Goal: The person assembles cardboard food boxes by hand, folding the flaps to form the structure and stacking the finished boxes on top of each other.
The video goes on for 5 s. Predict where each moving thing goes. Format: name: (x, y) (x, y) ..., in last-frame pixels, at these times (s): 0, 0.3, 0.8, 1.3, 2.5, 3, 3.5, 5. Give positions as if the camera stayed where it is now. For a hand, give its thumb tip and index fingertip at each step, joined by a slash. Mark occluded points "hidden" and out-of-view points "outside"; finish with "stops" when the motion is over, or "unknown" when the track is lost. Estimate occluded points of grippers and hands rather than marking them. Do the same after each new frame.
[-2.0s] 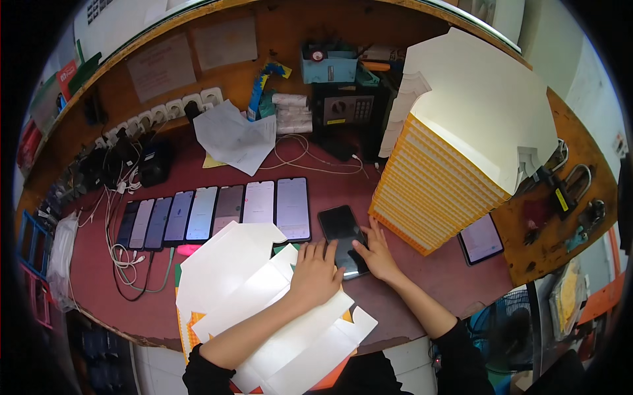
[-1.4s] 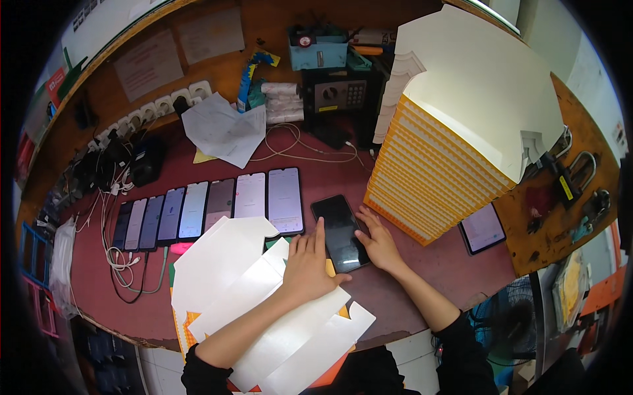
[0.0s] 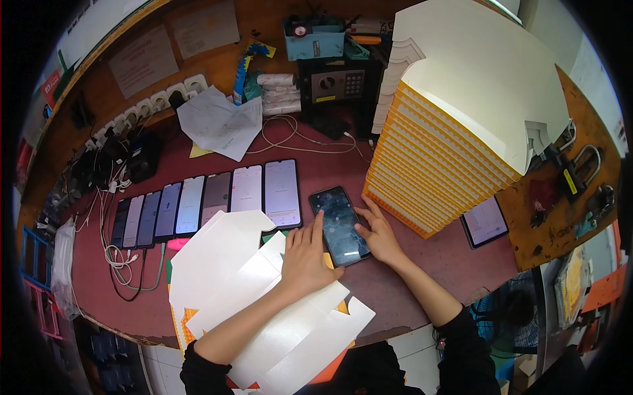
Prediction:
left hand: (337, 267)/(317, 207) (337, 266)/(317, 208) (337, 265)/(318, 209) (339, 267)/(321, 209) (339, 266)/(322, 209) (340, 266)/(322, 212) (343, 308)/(346, 286) (336, 301)/(345, 291)
right hand: (355, 224)/(356, 206) (357, 225)/(357, 203) (361, 219)/(356, 199) (362, 220)/(359, 199) (361, 221)/(360, 196) (358, 268)/(352, 197) (350, 256)/(351, 191) (347, 252)/(346, 197)

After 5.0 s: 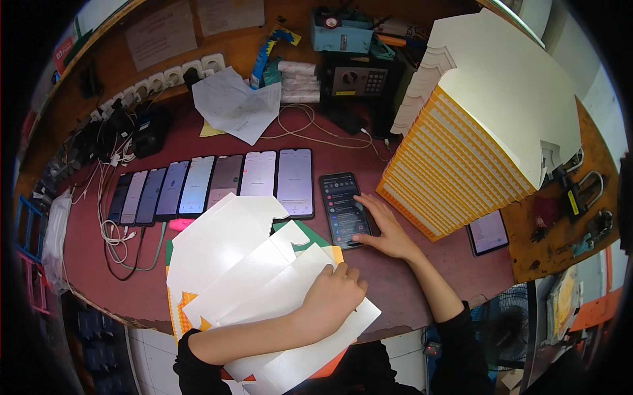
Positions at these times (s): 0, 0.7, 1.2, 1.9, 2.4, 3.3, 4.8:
black smartphone: (345, 210) (345, 210) (344, 209) (335, 179) (344, 183) stops
orange and green cardboard food box: (285, 303) (285, 303) (285, 303) (276, 324) (261, 310) (95, 198) (115, 121)
left hand: (341, 295)/(350, 286) (347, 300)/(352, 289) (344, 320)/(351, 288) (336, 335)/(323, 301) (311, 326)/(310, 306) unknown
right hand: (353, 247)/(358, 193) (358, 253)/(354, 197) (359, 249)/(357, 214) (331, 208)/(343, 169) (371, 247)/(371, 224) (199, 320)/(113, 373) (214, 239)/(243, 118)

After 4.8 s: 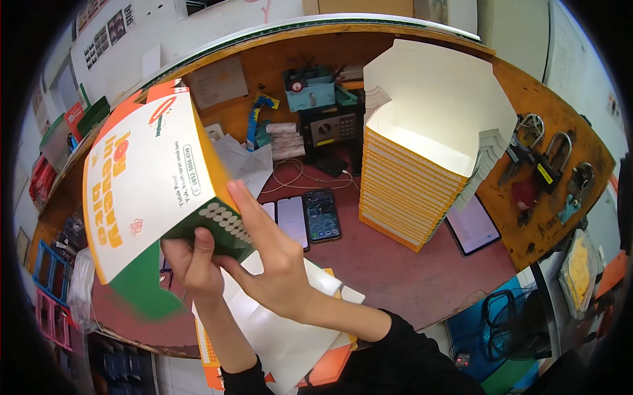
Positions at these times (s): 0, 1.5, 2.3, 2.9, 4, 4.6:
orange and green cardboard food box: (158, 188) (183, 184) (178, 218) (210, 193) (467, 114) (474, 120)
left hand: (192, 226)/(167, 193) (200, 214)/(192, 187) (158, 223)/(160, 191) (159, 226)/(214, 175) (492, 116)/(498, 70) (493, 128)/(496, 97)
right hand: (226, 255)/(230, 185) (248, 223)/(248, 210) (230, 283)/(218, 236) (262, 215)/(278, 168) (474, 162)/(463, 144) (465, 184)/(461, 178)

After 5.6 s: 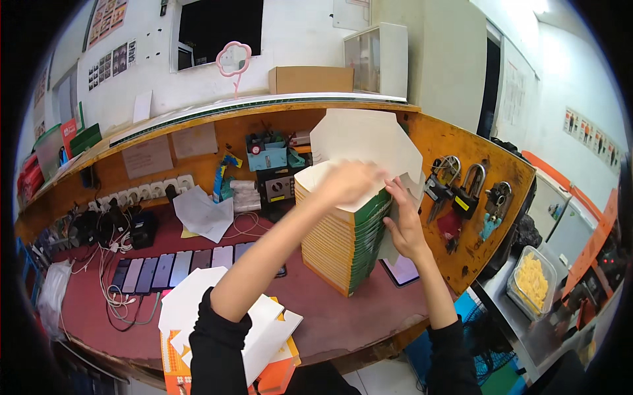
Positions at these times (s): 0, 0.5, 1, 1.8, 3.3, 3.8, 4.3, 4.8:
flat white cardboard box blank: (253, 331) (253, 331) (221, 323) (223, 325) stops
left hand: (375, 182)/(378, 172) (308, 156)/(306, 142) (279, 343)/(270, 322) (275, 343)/(271, 338) stops
right hand: (386, 216)/(388, 185) (351, 237)/(373, 199) (323, 268)/(330, 241) (346, 310)/(339, 283) (359, 302)/(350, 273) (362, 297)/(352, 268) (364, 291)/(354, 264) (365, 288)/(355, 261)

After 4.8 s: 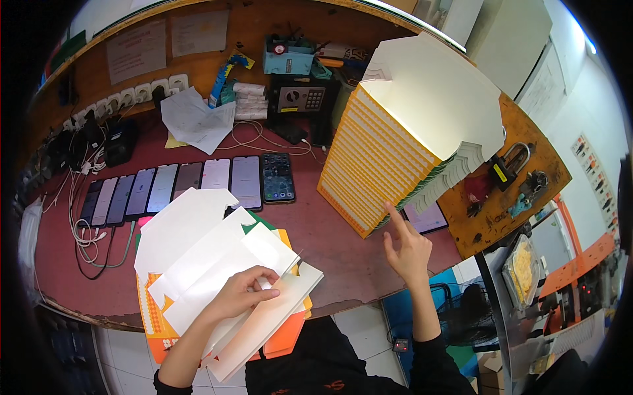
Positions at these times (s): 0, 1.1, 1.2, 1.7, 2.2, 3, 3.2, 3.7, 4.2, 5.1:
flat white cardboard box blank: (222, 276) (221, 275) (221, 275) (222, 275) (222, 275) (221, 276) (221, 274) (285, 298) stops
right hand: (390, 233)/(390, 200) (399, 224)/(401, 193) (400, 224)/(403, 193) (403, 221)/(409, 187) (406, 219)/(414, 182) (415, 212)/(429, 174) (417, 209)/(432, 172) (423, 192)/(432, 169) (406, 182)/(430, 160) (393, 185)/(403, 171)

